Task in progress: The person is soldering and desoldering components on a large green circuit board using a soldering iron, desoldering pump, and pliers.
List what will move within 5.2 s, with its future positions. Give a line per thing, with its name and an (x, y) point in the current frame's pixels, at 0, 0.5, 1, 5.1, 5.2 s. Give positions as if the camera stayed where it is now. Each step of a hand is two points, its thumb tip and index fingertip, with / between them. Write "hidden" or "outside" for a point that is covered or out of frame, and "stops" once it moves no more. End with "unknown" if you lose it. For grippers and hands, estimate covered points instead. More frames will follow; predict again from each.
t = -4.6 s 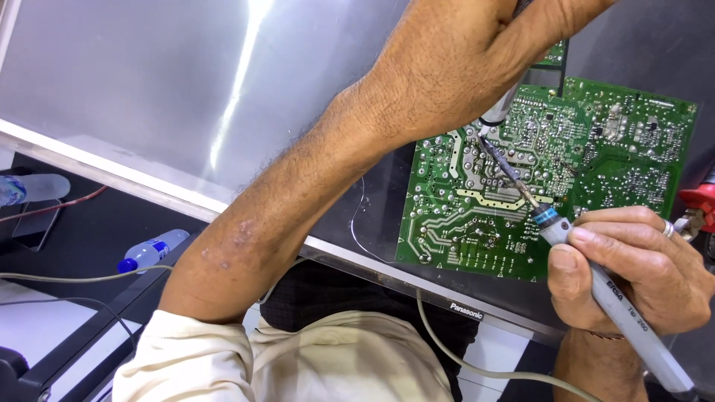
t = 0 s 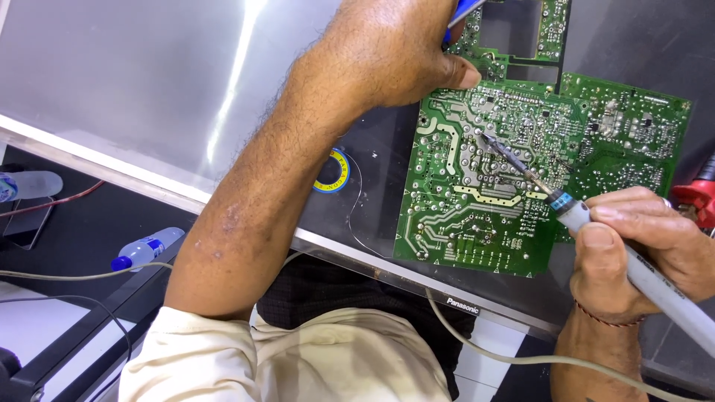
grey soldering iron: (598, 236) (596, 235) (590, 238) (627, 206) (627, 206)
right hand: (593, 219)/(608, 212) (589, 225)/(606, 220) (578, 232)/(599, 220) (643, 193)/(650, 202) (646, 196)/(654, 204)

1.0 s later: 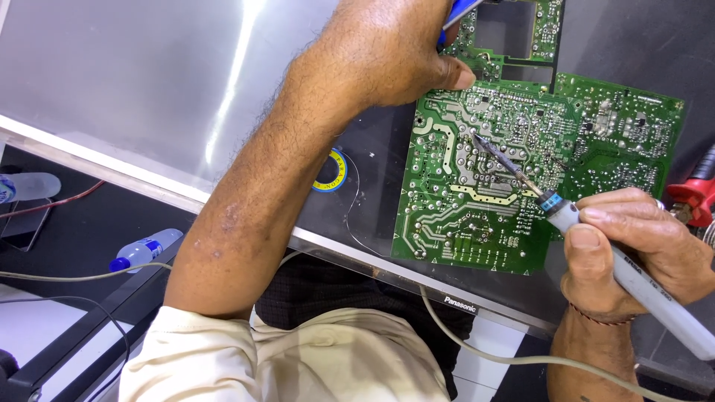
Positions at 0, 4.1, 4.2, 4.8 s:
grey soldering iron: (585, 236) (621, 204) (621, 205) (622, 262)
right hand: (573, 230)/(594, 218) (637, 192)/(644, 201) (640, 195)/(648, 202) (633, 250)/(629, 255)

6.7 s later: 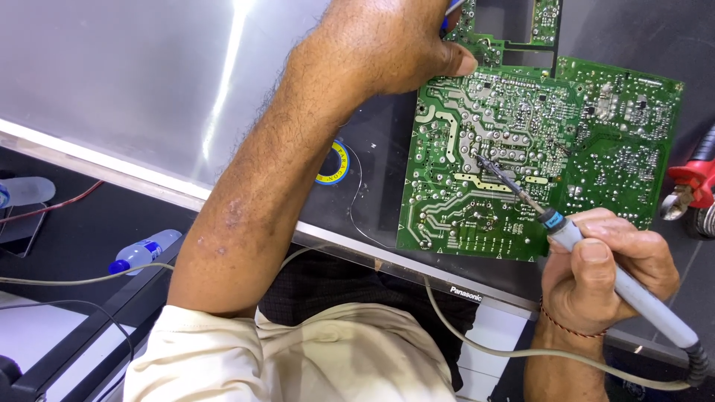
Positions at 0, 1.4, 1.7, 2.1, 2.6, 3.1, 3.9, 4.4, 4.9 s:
grey soldering iron: (581, 250) (582, 247) (642, 280) outside outside outside outside (660, 245) (610, 205)
blue desoldering pump: (451, 10) (456, 6) (458, 2) outside outside outside outside outside outside
left hand: (471, 68)/(436, 31) (472, 71)/(441, 21) (468, 71)/outside (461, 67)/(435, 32) (463, 71)/(430, 36) (464, 70)/(432, 33) (461, 74)/(427, 34) (472, 73)/(446, 3) (470, 73)/(449, 7)
right hand: (590, 241)/(600, 241) (593, 239)/(602, 237) (668, 283)/(657, 293) outside outside outside outside (689, 261)/(687, 243) (643, 214)/(644, 201)

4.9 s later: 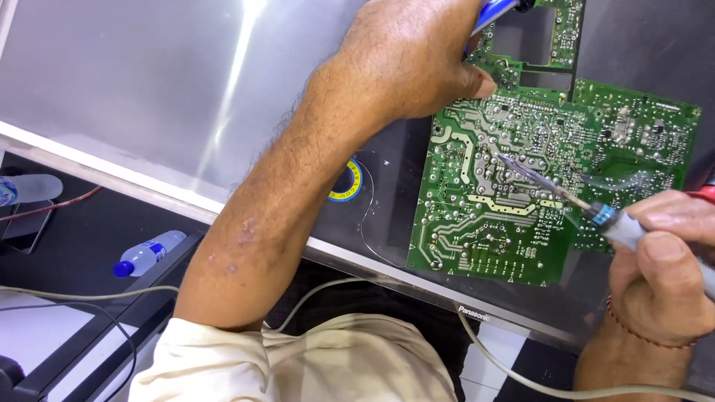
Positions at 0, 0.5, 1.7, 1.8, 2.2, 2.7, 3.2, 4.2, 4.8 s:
grey soldering iron: (626, 230) (636, 186) (633, 194) (629, 191) (629, 193) (631, 208) (630, 205) (653, 220) (627, 239)
blue desoldering pump: (486, 17) (473, 11) (472, 12) (473, 13) (473, 12) (470, 14) (467, 15) (467, 19) (464, 20)
left hand: (486, 92)/(466, 26) (482, 82)/(454, 46) (475, 87)/(454, 46) (476, 88)/(455, 46) (476, 87)/(459, 40) (476, 86)/(454, 45) (476, 88)/(452, 47) stops
right hand: (660, 242)/(661, 228) (667, 192)/(667, 183) (656, 190)/(659, 186) (651, 187)/(657, 183) (651, 188)/(659, 186) (650, 205)/(659, 198) (652, 205)/(662, 200) (682, 232)/(682, 221) (653, 239)/(658, 232)

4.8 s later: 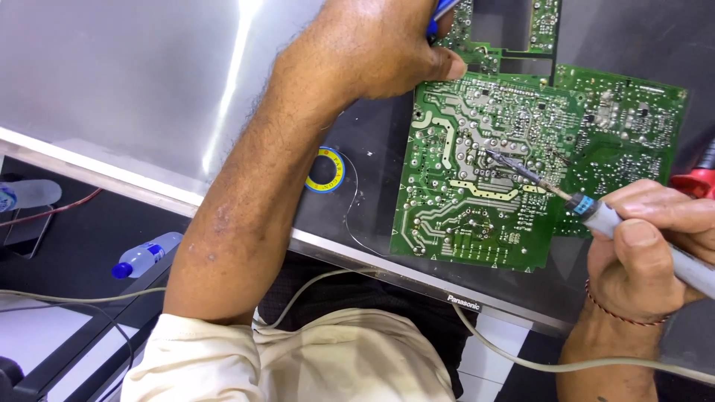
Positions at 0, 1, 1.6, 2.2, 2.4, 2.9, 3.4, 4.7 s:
grey soldering iron: (610, 226) (598, 225) (566, 266) (567, 260) (565, 258) (556, 260) (566, 257) (567, 257)
right hand: (635, 225)/(641, 218) (617, 223)/(629, 218) (565, 270)/(584, 261) (571, 256)/(586, 253) (569, 256)/(583, 255) (570, 255)/(578, 263) (579, 247)/(586, 262) (580, 248)/(584, 257)

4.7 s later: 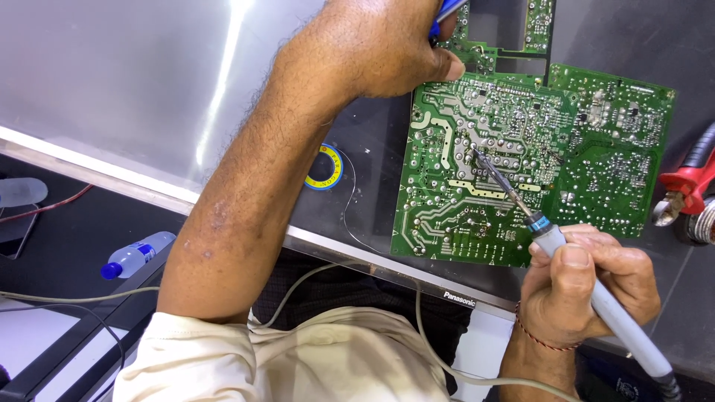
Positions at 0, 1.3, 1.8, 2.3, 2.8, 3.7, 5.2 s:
grey soldering iron: (562, 254) (571, 258) (565, 257) (564, 262) (563, 260) (568, 258) (534, 263)
right hand: (575, 245)/(578, 253) (586, 248)/(595, 266) (578, 250)/(587, 264) (577, 256)/(584, 266) (577, 251)/(586, 268) (580, 249)/(584, 260) (521, 273)/(541, 260)

